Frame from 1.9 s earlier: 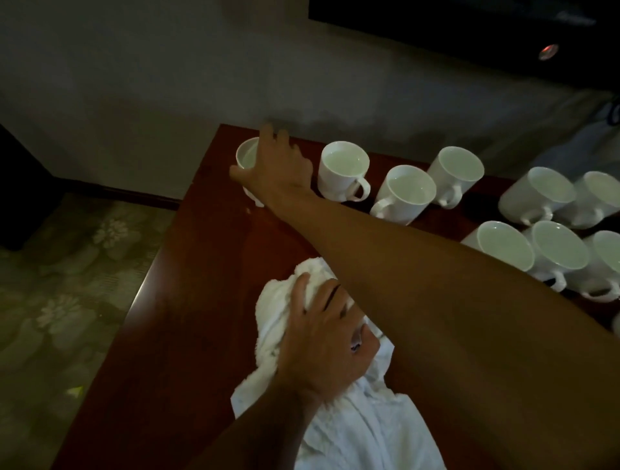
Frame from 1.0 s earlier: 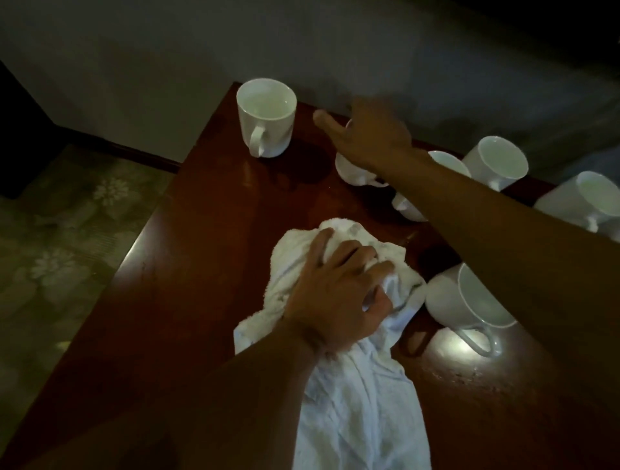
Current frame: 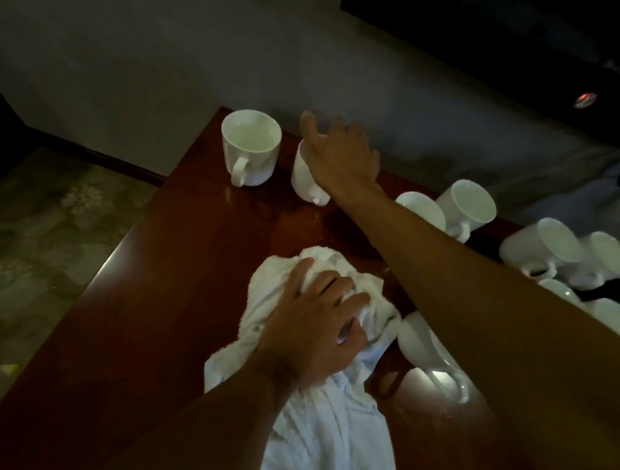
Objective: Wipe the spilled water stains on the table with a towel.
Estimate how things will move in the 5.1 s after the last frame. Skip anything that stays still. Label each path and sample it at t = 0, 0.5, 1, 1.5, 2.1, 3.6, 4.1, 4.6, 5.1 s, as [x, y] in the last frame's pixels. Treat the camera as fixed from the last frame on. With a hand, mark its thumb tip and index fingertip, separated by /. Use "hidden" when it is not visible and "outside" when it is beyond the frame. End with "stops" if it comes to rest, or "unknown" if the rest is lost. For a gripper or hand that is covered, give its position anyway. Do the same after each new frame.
white mug: [418, 215] [418, 215] [380, 236] [309, 253] [219, 242] [230, 235] stops
white mug: [466, 207] [466, 207] [466, 207] [466, 207] [466, 207] [441, 232] [391, 270] [326, 284] [325, 274]
left hand: [358, 323]/[364, 301] [360, 323]/[370, 302] [361, 352]/[366, 319] [355, 389]/[359, 352] [351, 392]/[354, 362] [360, 367]/[357, 326] [332, 419]/[330, 367] outside/[325, 426] outside/[354, 345]
right hand: [305, 114]/[325, 124] [379, 211]/[412, 181] [350, 231]/[380, 176] [278, 254]/[309, 193] [184, 241]/[221, 191] [426, 237]/[464, 179] [372, 279]/[412, 203] [299, 293]/[349, 210] [383, 308]/[446, 231]

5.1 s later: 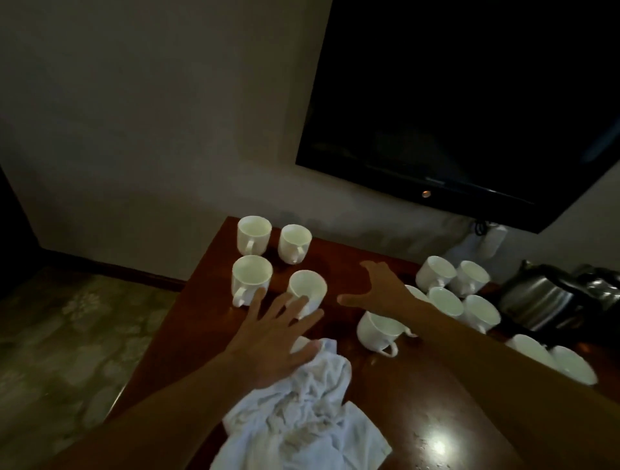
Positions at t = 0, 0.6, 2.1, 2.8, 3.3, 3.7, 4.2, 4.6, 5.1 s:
white mug: [380, 329] [376, 326] [246, 330] [209, 327] [207, 323] stops
white mug: [414, 300] [414, 300] [414, 300] [414, 300] [414, 300] [402, 309] [387, 301] [352, 263] [328, 256]
left hand: [321, 342]/[322, 308] [335, 329]/[325, 315] [200, 337]/[206, 294] [177, 331]/[190, 292] [278, 306]/[280, 273] [368, 283]/[364, 256] [370, 255]/[364, 234] [345, 225]/[344, 204] [333, 217]/[333, 202]
right hand: [336, 298]/[362, 260] [371, 340]/[376, 296] [227, 344]/[255, 316] [177, 341]/[213, 310] [299, 294]/[326, 273] [387, 303]/[403, 273] [381, 299]/[387, 282] [343, 259]/[353, 249] [317, 250]/[329, 238]

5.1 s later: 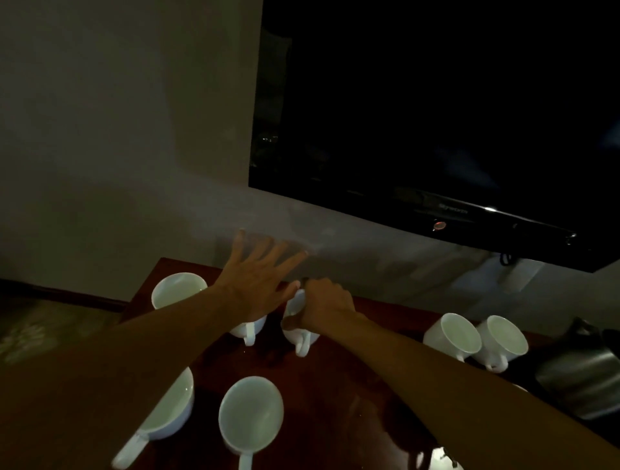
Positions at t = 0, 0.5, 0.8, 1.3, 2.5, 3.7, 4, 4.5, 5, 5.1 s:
white mug: [467, 424] [467, 424] [467, 424] [461, 419] outside [328, 463] stops
left hand: [299, 283]/[305, 246] [318, 297]/[321, 257] [386, 321]/[378, 278] [453, 391]/[433, 332] outside/[271, 403] outside/[400, 469] outside outside outside outside
right hand: [282, 320]/[303, 295] [324, 320]/[352, 277] [405, 351]/[426, 315] [441, 426]/[449, 378] outside/[328, 422] outside outside outside outside outside

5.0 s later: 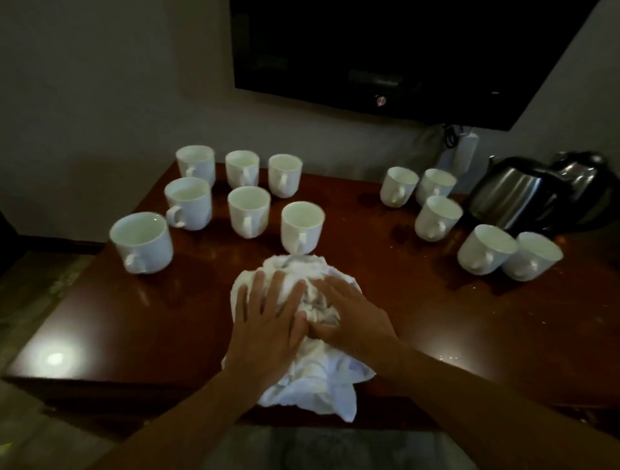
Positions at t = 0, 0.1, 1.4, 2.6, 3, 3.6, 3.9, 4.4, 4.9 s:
white towel: [300, 334] [326, 340] [440, 329] stops
white mug: [438, 218] [438, 218] [438, 218] [442, 218] [427, 218] [369, 234] [296, 265] [193, 256] [196, 257]
white mug: [486, 249] [486, 249] [486, 249] [483, 246] [470, 232] [421, 228] [377, 252] [259, 281] [246, 271]
left hand: [300, 323]/[294, 288] [331, 317]/[325, 289] [470, 258]/[444, 248] [457, 226]/[448, 193] [437, 225]/[429, 193] [387, 242]/[364, 203] [315, 274]/[293, 227] [215, 266]/[196, 221] [217, 265]/[199, 225]
right hand: [301, 321]/[316, 272] [332, 325]/[345, 274] [479, 267]/[481, 238] [470, 248]/[479, 228] [459, 235]/[466, 216] [412, 239]/[410, 206] [364, 262]/[368, 230] [243, 294]/[264, 256] [227, 284]/[250, 246]

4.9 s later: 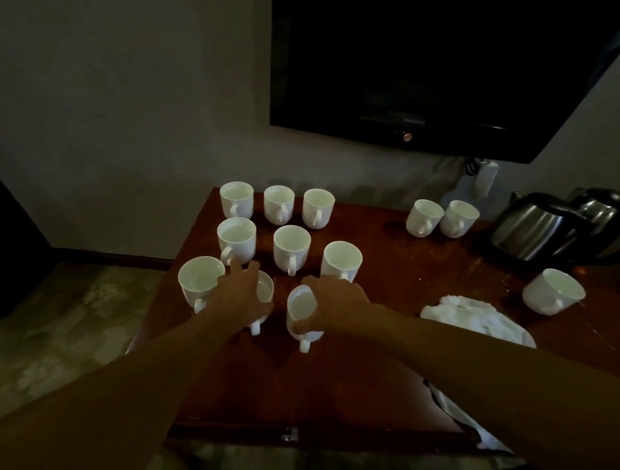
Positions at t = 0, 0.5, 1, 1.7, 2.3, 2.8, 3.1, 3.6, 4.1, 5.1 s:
white mug: [424, 218] [424, 218] [424, 218] [432, 216] [436, 198] [377, 215] [302, 266] [167, 354] [171, 359] [190, 353]
white mug: [459, 219] [459, 219] [459, 219] [456, 217] [450, 217] [417, 247] [368, 290] [275, 345] [245, 359] [248, 363]
left hand: [274, 304]/[254, 264] [316, 247]/[297, 212] [414, 211]/[396, 187] [440, 227]/[428, 203] [440, 210]/[426, 185] [383, 232]/[362, 195] [315, 275]/[291, 232] [206, 346]/[176, 289] [208, 354]/[185, 309] [268, 282]/[240, 237]
right hand: [289, 327]/[302, 287] [351, 274]/[364, 235] [452, 238]/[460, 219] [452, 217]/[461, 202] [446, 218]/[454, 204] [409, 252]/[418, 228] [356, 295]/[366, 256] [249, 361]/[270, 311] [219, 374]/[241, 320] [290, 313]/[313, 271]

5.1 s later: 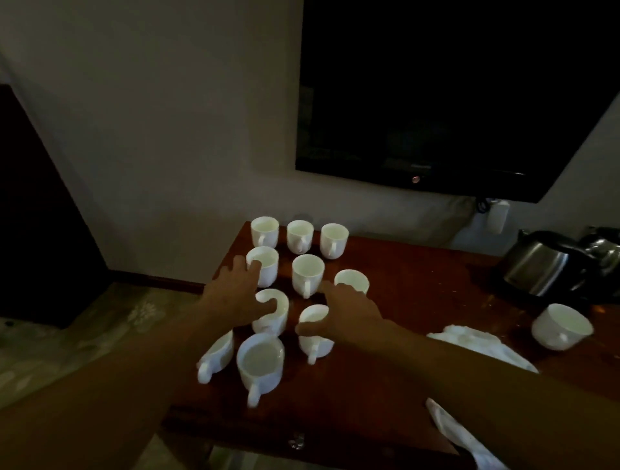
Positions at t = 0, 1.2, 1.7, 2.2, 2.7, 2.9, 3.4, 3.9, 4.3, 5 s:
white towel: [480, 378] [480, 378] [480, 378] [480, 378] [480, 378] [480, 378] [480, 378] [480, 378] [456, 401] [419, 372]
white mug: [561, 327] [552, 324] [535, 320] [435, 318] [363, 375] [347, 384] [345, 378] stops
left hand: [279, 300]/[259, 263] [516, 297]/[503, 268] [470, 281]/[456, 253] [387, 282]/[375, 251] [322, 319]/[309, 286] [306, 323]/[292, 289] [315, 324]/[303, 292] [461, 357]/[450, 332] [470, 366]/[449, 349] [434, 328]/[417, 316]
right hand: [295, 325]/[316, 293] [546, 312]/[565, 301] [528, 317]/[539, 298] [430, 320]/[437, 293] [349, 379]/[360, 341] [333, 389]/[345, 350] [330, 363]/[353, 342] [478, 391]/[492, 361] [484, 400]/[496, 342] [445, 361]/[442, 309]

